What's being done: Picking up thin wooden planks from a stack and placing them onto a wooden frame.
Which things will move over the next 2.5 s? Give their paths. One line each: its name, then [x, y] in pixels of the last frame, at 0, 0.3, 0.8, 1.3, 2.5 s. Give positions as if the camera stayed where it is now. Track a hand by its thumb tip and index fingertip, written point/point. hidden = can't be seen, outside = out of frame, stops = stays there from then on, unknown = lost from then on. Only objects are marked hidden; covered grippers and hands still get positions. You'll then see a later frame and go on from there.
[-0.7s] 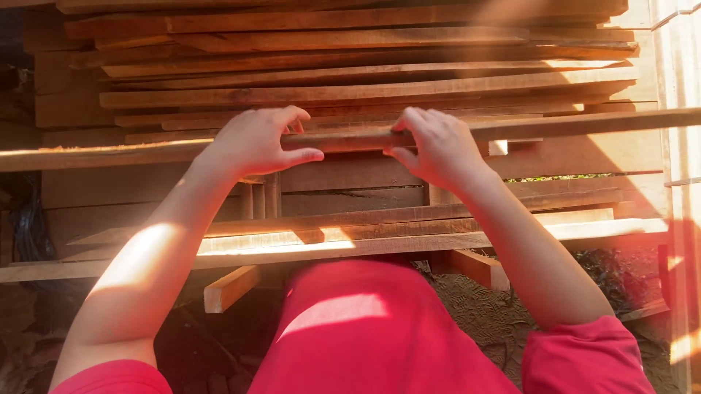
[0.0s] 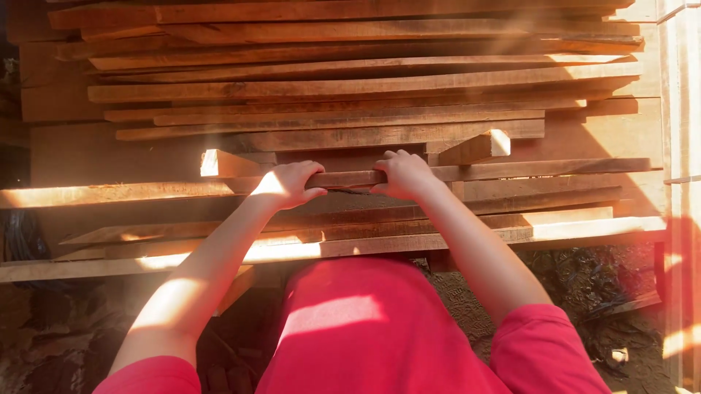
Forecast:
long thin wooden plank: [337, 180] [334, 180] [348, 183] [349, 198] [347, 216]
left hand: [323, 195]/[319, 176] [324, 190]/[324, 174] [327, 193]/[320, 178] [327, 199]/[320, 197] [325, 225]/[323, 209]
right hand: [371, 191]/[377, 169] [370, 189]/[373, 172] [372, 188]/[380, 174] [367, 192]/[381, 190] [370, 226]/[374, 209]

